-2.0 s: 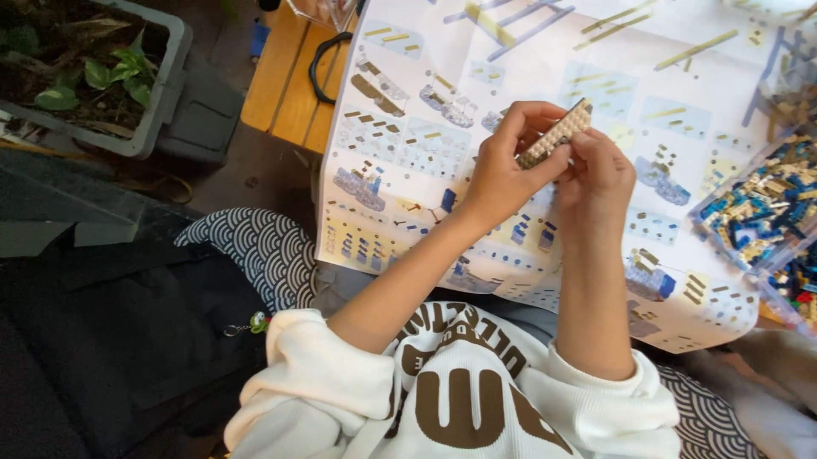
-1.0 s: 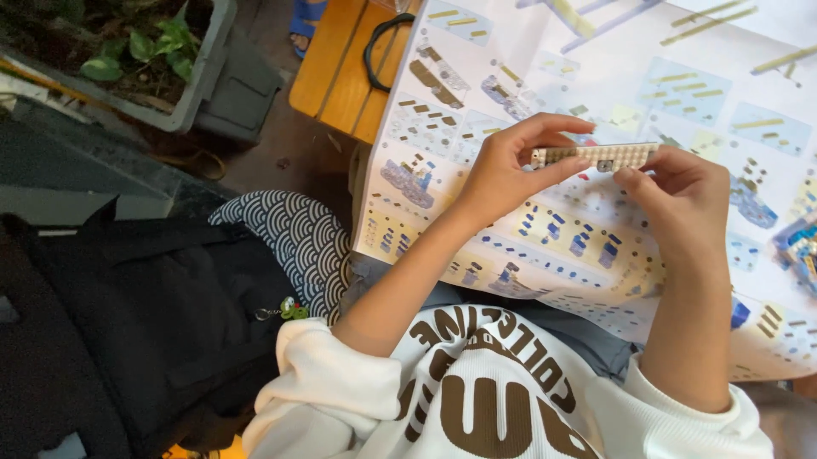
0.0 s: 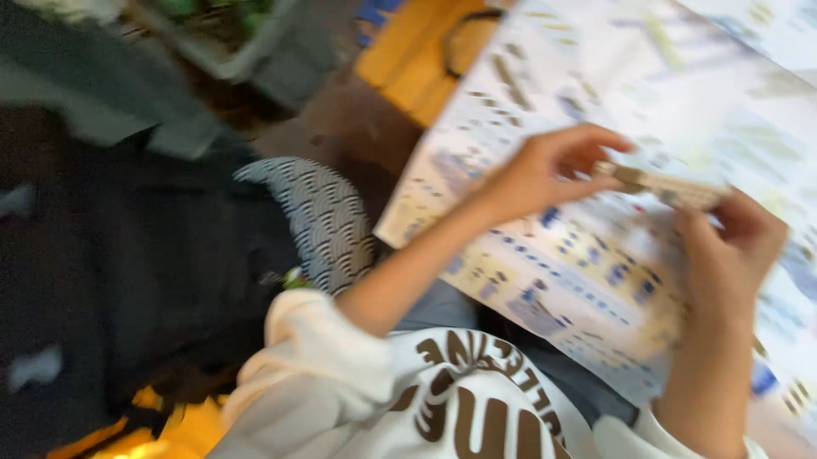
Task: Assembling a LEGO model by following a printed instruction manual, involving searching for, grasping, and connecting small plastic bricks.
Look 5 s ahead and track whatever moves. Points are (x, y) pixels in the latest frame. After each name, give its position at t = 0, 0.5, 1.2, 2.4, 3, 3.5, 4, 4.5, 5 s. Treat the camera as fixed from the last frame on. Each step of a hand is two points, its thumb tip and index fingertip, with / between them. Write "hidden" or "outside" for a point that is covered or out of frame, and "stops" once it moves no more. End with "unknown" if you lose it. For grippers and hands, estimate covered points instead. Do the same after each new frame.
white and olive LEGO hull assembly: (661, 186) (664, 181) (674, 181) (669, 159) (669, 159) (647, 204) (647, 188) (652, 191) (654, 191)
tiny olive LEGO piece: hidden hidden hidden (681, 153) (682, 149) (696, 148) (701, 149) stops
left hand: (612, 188)/(630, 151) (591, 201)/(606, 171) (612, 199)/(631, 175) (699, 267)/(740, 206) (738, 306)/(802, 197) (627, 204)/(644, 183) (629, 196)/(647, 170) stops
right hand: (684, 210)/(682, 201) (654, 228)/(651, 228) (664, 219)/(685, 196) (694, 163)/(695, 156) (692, 153)/(693, 155) (704, 156)/(708, 154) (711, 155)/(711, 155) stops

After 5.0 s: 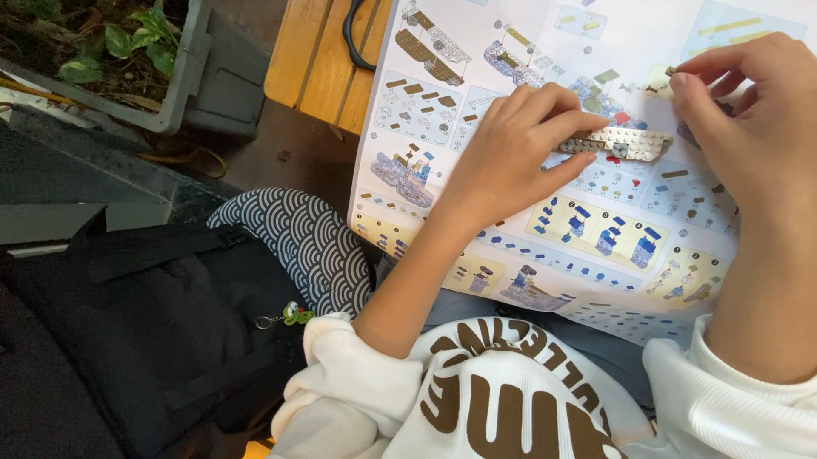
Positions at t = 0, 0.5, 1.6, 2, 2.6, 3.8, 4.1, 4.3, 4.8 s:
tiny olive LEGO piece: (670, 71) (668, 78) (660, 85) (661, 85) (656, 88) (656, 89) (661, 85) (692, 63) (692, 67)
left hand: (589, 153)/(601, 125) (586, 158)/(610, 102) (607, 183)/(623, 147) (600, 170)/(617, 146) (599, 167)/(598, 121) (553, 174)/(599, 87) (503, 137)/(505, 43) (408, 102)/(408, 31) (591, 162)/(608, 113)
right hand: (682, 77)/(679, 77) (682, 77)/(684, 82) (674, 86)/(672, 84) (673, 87)/(675, 83) (668, 91)/(671, 87) (670, 93)/(668, 85) (676, 81)/(675, 80) (708, 70)/(704, 69) (704, 73)/(707, 72)

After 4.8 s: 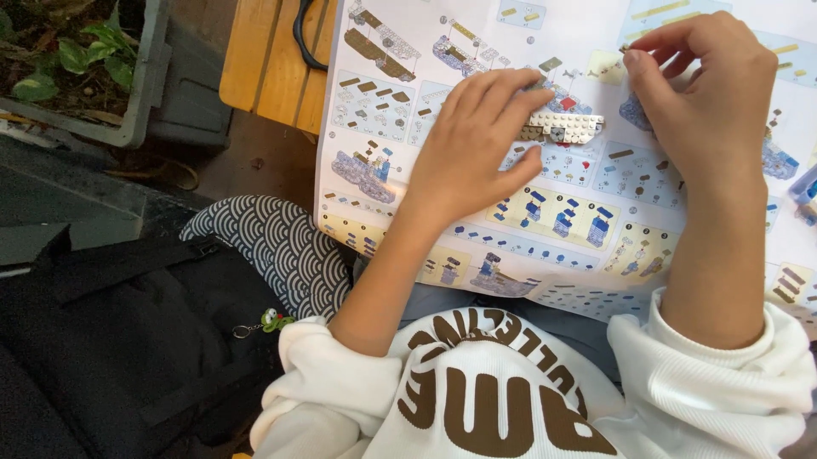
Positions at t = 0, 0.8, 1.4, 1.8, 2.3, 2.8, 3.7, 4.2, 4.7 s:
left hand: (538, 146)/(548, 98) (533, 139)/(538, 119) stops

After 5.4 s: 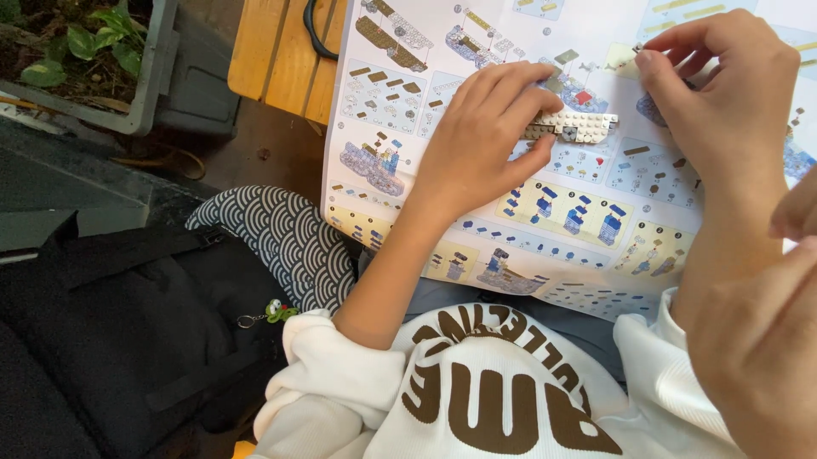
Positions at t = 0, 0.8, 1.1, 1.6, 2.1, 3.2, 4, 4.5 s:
tiny olive LEGO piece: (637, 48) (637, 48) (633, 56) (639, 57) (660, 35) (694, 19) (666, 56) (666, 56)
left hand: (546, 133)/(552, 113) (547, 133)/(552, 113) (548, 132)/(553, 114) (536, 151)/(556, 81) (524, 145)/(557, 93) (525, 137)/(550, 75) stops
right hand: (648, 53)/(650, 51) (647, 55)/(652, 51) (644, 65)/(644, 61) (660, 75)/(652, 47) (667, 39)/(674, 42) (706, 22)/(713, 19) (706, 23)/(711, 22) (697, 25)/(701, 25)

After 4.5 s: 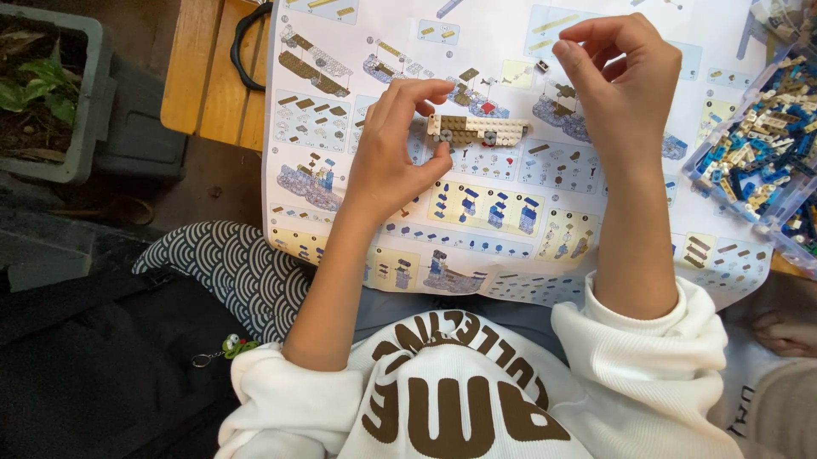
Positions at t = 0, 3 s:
white and olive LEGO hull assembly: (477, 131) (472, 20)
left hand: (441, 146)/(451, 90) (440, 48)/(473, 4)
right hand: (560, 40)/(563, 39) (510, 10)/(515, 8)

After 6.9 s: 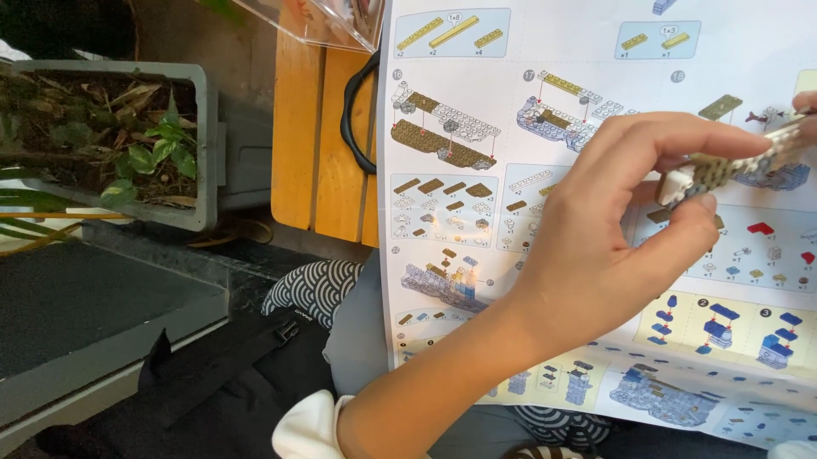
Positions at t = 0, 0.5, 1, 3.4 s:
white and olive LEGO hull assembly: (734, 166) (743, 163) (743, 148) (774, 180)
left hand: (697, 209)/(750, 152) (699, 206)/(752, 153) (696, 177)/(711, 121) (742, 228)/(794, 156)

